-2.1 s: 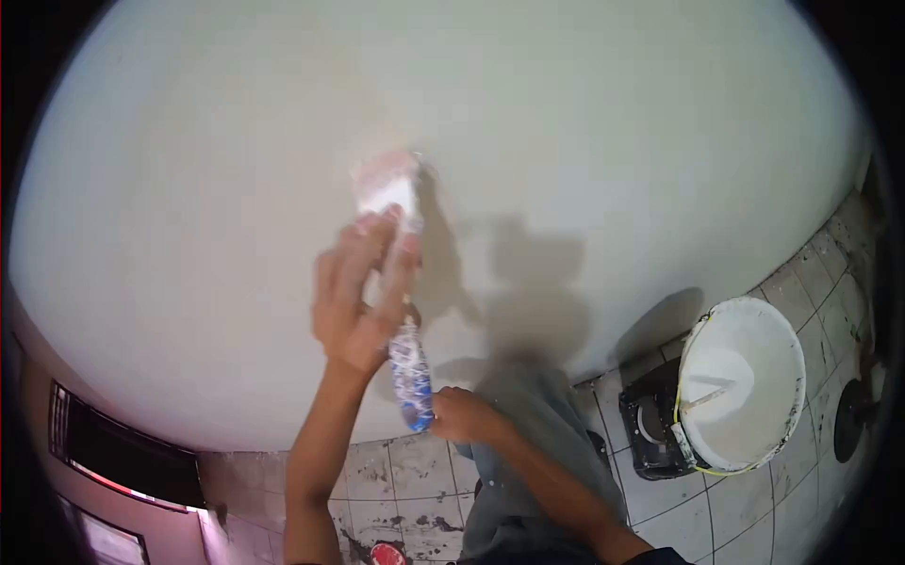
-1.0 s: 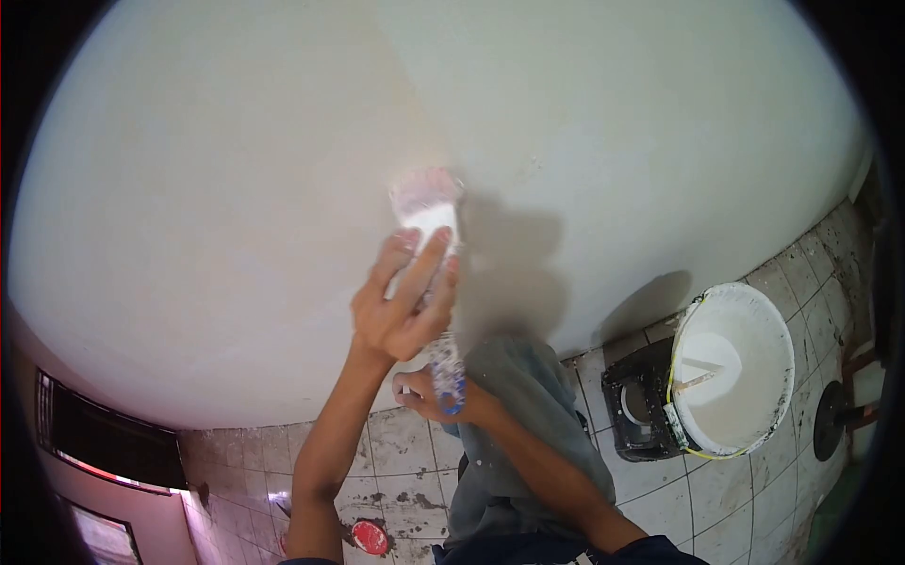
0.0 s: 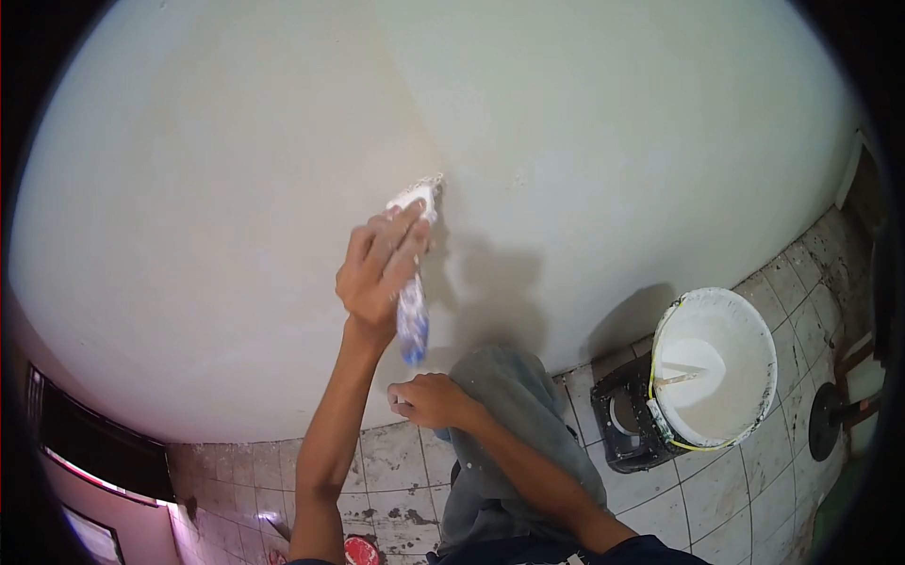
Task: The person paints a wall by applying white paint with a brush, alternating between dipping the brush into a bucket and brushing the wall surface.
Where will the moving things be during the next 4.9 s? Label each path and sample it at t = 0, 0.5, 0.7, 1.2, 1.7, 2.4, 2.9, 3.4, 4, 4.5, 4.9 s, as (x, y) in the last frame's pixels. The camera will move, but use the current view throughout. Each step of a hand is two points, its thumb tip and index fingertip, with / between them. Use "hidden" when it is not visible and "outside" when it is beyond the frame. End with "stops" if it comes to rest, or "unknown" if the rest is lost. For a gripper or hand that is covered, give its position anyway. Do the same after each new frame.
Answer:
paintbrush with blue handle: (413, 261) (466, 310) (484, 318) (541, 339) (573, 334) (728, 338) (712, 341) (708, 340) (706, 333) (704, 337) (724, 334)
left hand: (425, 237)/(422, 226) (477, 308)/(475, 292) (497, 325)/(495, 300) (549, 353)/(556, 329) (534, 338)/(532, 323) (527, 327)/(529, 326) stops
right hand: (395, 407)/(401, 406) (413, 400)/(413, 393) (479, 395)/(472, 387) (536, 357)/(532, 334) (582, 350)/(586, 332) (740, 333)/(743, 333) (721, 332)/(724, 334) (716, 330)/(720, 334) (712, 326)/(717, 328) (711, 331)/(715, 334) (743, 328)/(743, 329)

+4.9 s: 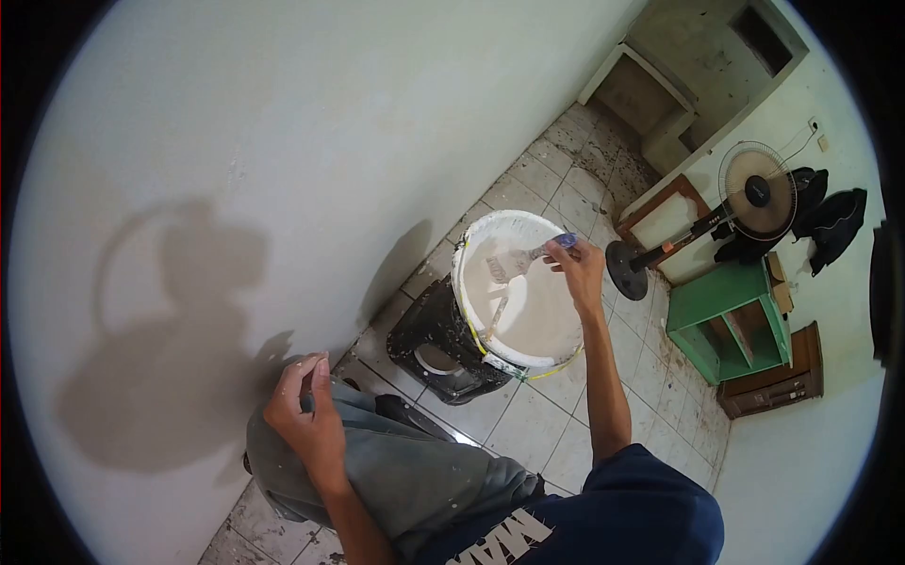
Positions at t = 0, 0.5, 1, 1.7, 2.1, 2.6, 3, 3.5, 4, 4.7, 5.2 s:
paintbrush with blue handle: (530, 256) (598, 286) (599, 302) (602, 294) (602, 295) (598, 298) stops
right hand: (551, 245)/(549, 244) (631, 283)/(627, 286) (628, 303)/(622, 305) (634, 294)/(636, 298) (632, 295)/(634, 300) unknown

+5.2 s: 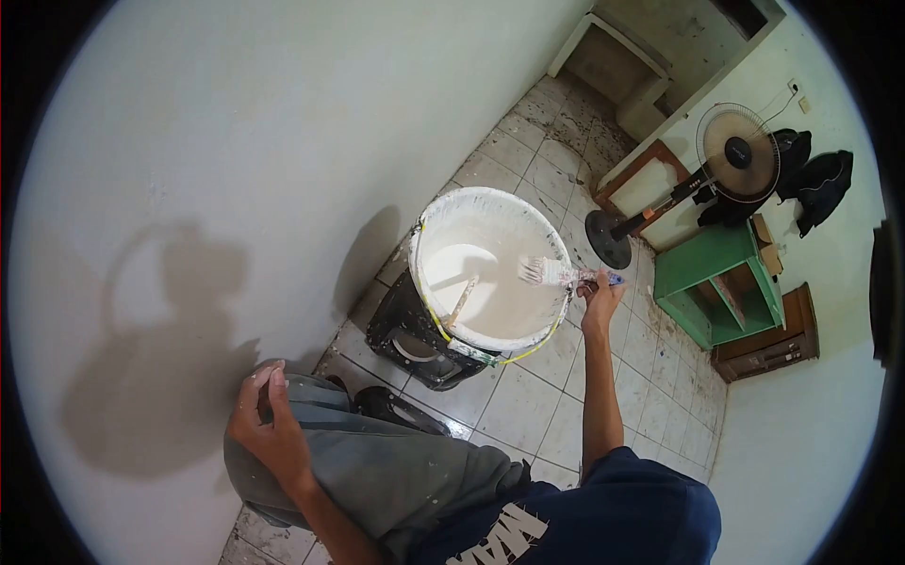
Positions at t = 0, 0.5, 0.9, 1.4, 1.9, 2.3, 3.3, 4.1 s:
paintbrush with blue handle: (568, 275) (570, 271) (575, 264) (570, 274) (568, 274) (568, 274) (566, 193) hidden
right hand: (601, 270)/(608, 273) (604, 268)/(597, 271) (608, 267)/(608, 269) (599, 276)/(595, 273) (601, 276)/(590, 271) (589, 275)/(585, 273) (596, 206)/(584, 198) unknown

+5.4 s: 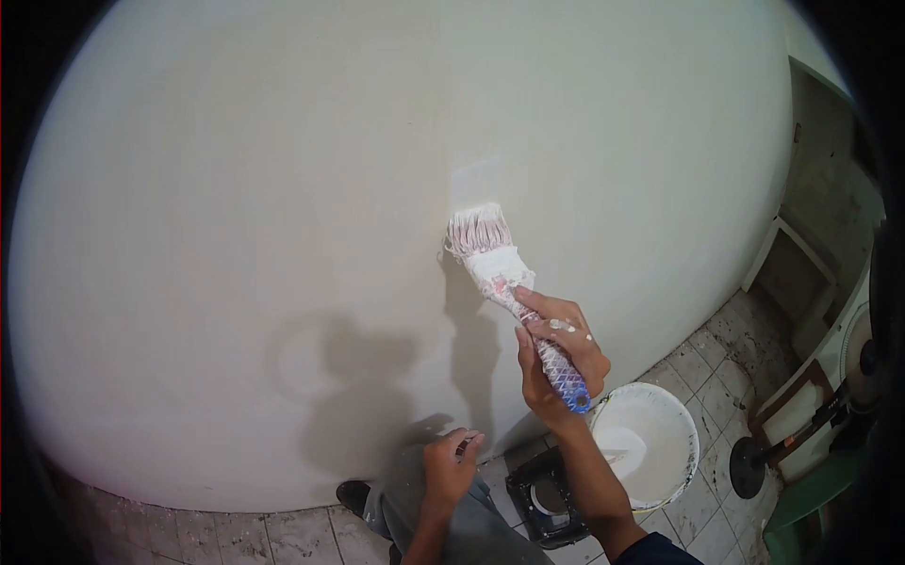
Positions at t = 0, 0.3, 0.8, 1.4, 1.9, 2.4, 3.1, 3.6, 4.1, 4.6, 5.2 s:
paintbrush with blue handle: (515, 299) (501, 334) (490, 386) (502, 403) (507, 334) (493, 345) (482, 398) (488, 367) (498, 375) (524, 185) (541, 10)
right hand: (515, 324)/(535, 318) (502, 361)/(516, 353) (491, 403)/(499, 398) (502, 418)/(513, 414) (497, 346)/(504, 331) (485, 361)/(495, 353) (480, 411)/(487, 403) (484, 383)/(489, 379) (494, 384)/(498, 376) (514, 179)/(519, 166) (534, 20)/outside

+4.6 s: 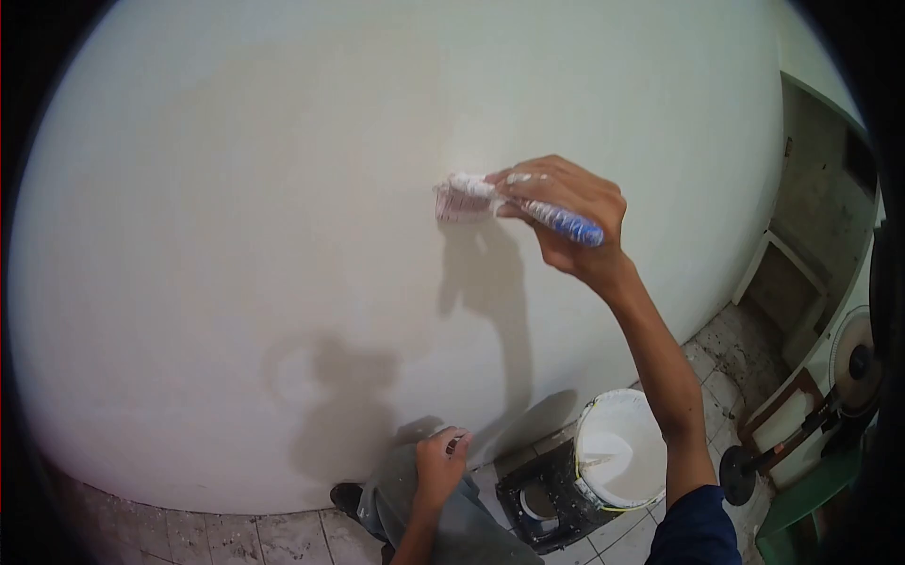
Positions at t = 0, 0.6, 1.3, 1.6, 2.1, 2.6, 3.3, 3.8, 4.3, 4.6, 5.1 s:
paintbrush with blue handle: (512, 205) (530, 62) (503, 273) (516, 117) (498, 153) (498, 302) (542, 302) (553, 238) (507, 193) (495, 339) (521, 92)
left hand: (469, 435)/(465, 433) (461, 438)/(457, 434) (464, 441)/(459, 438) (463, 441)/(459, 437) (464, 438)/(460, 435) (467, 439)/(463, 436) (487, 323)/(523, 287) (546, 232)/(580, 198) (496, 190)/(521, 179) (488, 341)/(504, 323) (535, 79)/(556, 77)
right hand: (504, 200)/(508, 190) (525, 69)/(518, 55) (508, 282)/(499, 273) (504, 120)/(512, 102) (493, 172)/(491, 150) (515, 316)/(482, 300) (544, 294)/(546, 281) (583, 324)/(601, 309) (378, 459)/(367, 454) (395, 437)/(388, 434) (398, 435)/(389, 430)

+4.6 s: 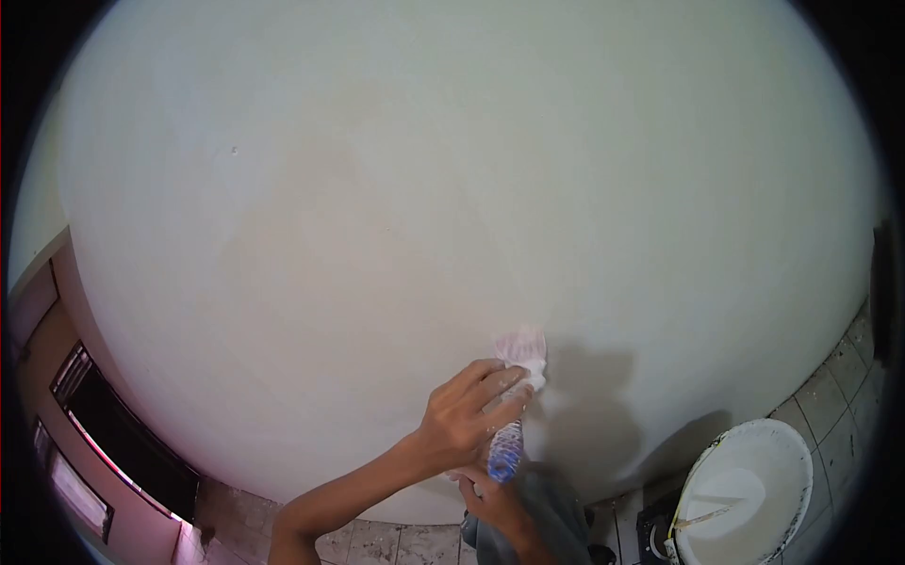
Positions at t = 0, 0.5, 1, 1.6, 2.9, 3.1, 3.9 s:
paintbrush with blue handle: (513, 401) (349, 176) (465, 391) (459, 379) (430, 247) (423, 212) (424, 137)
left hand: (510, 401)/(520, 384) (369, 142)/(379, 126) (464, 382)/(468, 375) (465, 376)/(457, 384) (438, 213)/(446, 198) (440, 186)/(441, 163) (442, 108)/(437, 90)

